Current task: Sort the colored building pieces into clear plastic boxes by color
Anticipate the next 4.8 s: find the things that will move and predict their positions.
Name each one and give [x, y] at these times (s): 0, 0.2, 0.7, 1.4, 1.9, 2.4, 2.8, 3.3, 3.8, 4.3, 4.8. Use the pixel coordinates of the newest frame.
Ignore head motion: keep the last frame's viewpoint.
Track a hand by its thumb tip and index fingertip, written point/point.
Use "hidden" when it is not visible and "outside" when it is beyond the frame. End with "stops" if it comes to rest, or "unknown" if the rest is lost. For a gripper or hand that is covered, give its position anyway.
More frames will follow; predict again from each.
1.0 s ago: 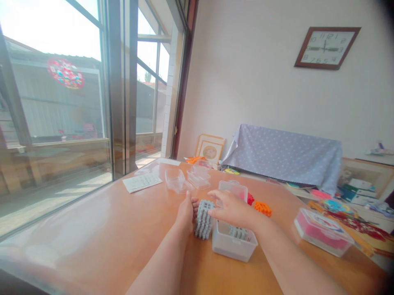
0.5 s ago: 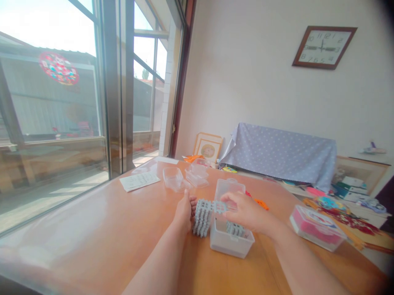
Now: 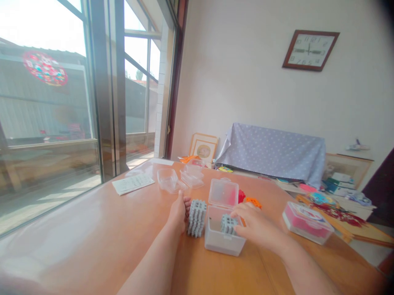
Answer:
gray waffle building piece: [199, 204] [199, 204] [199, 204] [199, 204] [200, 204] [219, 210] [225, 219] [214, 214] stops
right hand: [240, 228]/[234, 221] [241, 224]/[232, 220] [238, 225]/[228, 216] [204, 211]/[199, 199] [204, 212]/[197, 204] [220, 218]/[217, 202] [223, 226]/[220, 214] [222, 213]/[218, 213] [219, 208]/[217, 212] [213, 212]/[216, 221] [218, 211]/[221, 221]

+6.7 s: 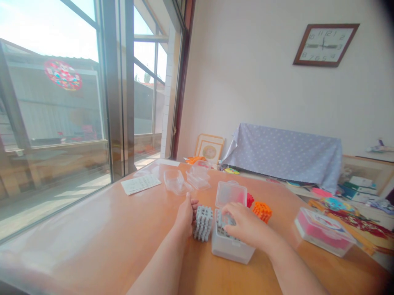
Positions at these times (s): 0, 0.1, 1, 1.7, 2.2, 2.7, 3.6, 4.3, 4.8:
gray waffle building piece: [204, 212] [204, 212] [204, 212] [205, 213] [228, 219] [226, 223] [224, 227] stops
left hand: [189, 194]/[198, 202] [189, 194]/[198, 202] [190, 194]/[198, 202] [188, 194]/[198, 202] [190, 194]/[198, 203] [190, 194]/[198, 203] [190, 194]/[197, 201] [202, 193]/[198, 192] [210, 227]/[211, 204]
right hand: [231, 227]/[225, 218] [231, 227]/[224, 219] [225, 219]/[224, 224] [208, 220]/[203, 210] [231, 227]/[225, 216] [232, 222]/[225, 219] [262, 214]/[254, 219] [246, 217]/[245, 227] [245, 218]/[243, 227]

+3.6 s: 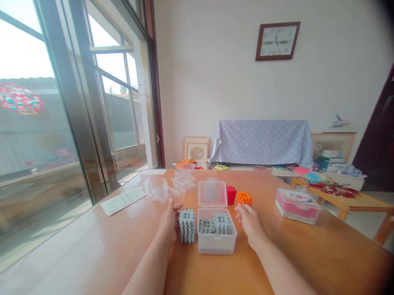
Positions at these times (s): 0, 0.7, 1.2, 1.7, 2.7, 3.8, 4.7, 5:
gray waffle building piece: [187, 215] [187, 215] [187, 215] [187, 216] [205, 217] [208, 225] [206, 218] [206, 218]
left hand: [172, 201]/[181, 206] [177, 198]/[176, 198] [190, 230]/[191, 206] [189, 229]/[188, 211] [212, 235]/[208, 212] [209, 230]/[209, 228] [204, 217]/[204, 216] [203, 214]/[204, 215]
right hand: [240, 204]/[235, 211] [229, 210]/[229, 220] stops

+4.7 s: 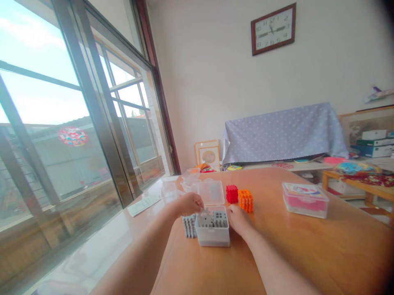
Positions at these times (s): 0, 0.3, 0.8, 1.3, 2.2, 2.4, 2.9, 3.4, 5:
gray waffle building piece: [189, 219] [189, 219] hidden hidden [189, 214] [192, 207] [204, 217] [204, 217] hidden
left hand: [201, 213]/[202, 212] [201, 211]/[203, 211] [204, 216]/[205, 214] [203, 219]/[205, 214] [187, 222]/[188, 210] [191, 216]/[192, 204] [205, 226]/[204, 216] [205, 226]/[203, 216] [188, 222]/[192, 208]
right hand: [228, 209]/[229, 218] [228, 209]/[229, 218] [228, 210]/[229, 219] [228, 210]/[229, 218] [228, 210]/[230, 219] [228, 210]/[229, 219] [228, 210]/[229, 219] [228, 211]/[229, 219] [225, 201]/[222, 213]

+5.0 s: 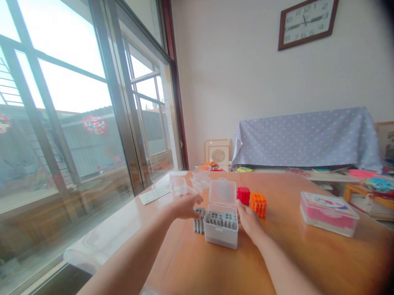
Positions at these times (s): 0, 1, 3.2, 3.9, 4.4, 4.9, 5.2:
gray waffle building piece: [199, 211] [214, 211] [227, 214] hidden hidden hidden hidden
gray waffle building piece: hidden hidden hidden hidden [200, 212] [209, 206] [215, 211]
left hand: [198, 218]/[202, 204] [214, 218]/[217, 211] [230, 223]/[231, 212] [212, 205]/[218, 203] [199, 222]/[204, 210] [211, 213]/[214, 203] [217, 220]/[218, 209]

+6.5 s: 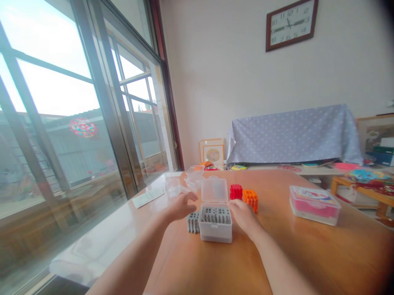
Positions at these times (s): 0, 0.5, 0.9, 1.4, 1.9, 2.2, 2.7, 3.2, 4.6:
gray waffle building piece: [193, 216] [191, 208] [214, 206] [207, 210] [208, 211] hidden hidden hidden hidden
left hand: [192, 209]/[197, 202] [189, 216]/[193, 205] [215, 214]/[214, 203] [208, 217]/[207, 208] [203, 206]/[205, 203] [191, 222]/[191, 207] [187, 203]/[190, 206] [188, 206]/[195, 211] [188, 229]/[190, 214]
right hand: [229, 203]/[228, 209] [230, 200]/[228, 208] [231, 198]/[228, 205] [231, 198]/[229, 207] [230, 199]/[228, 208] [228, 202]/[225, 209] [222, 204]/[221, 211] [224, 204]/[222, 207] [211, 200]/[213, 201]

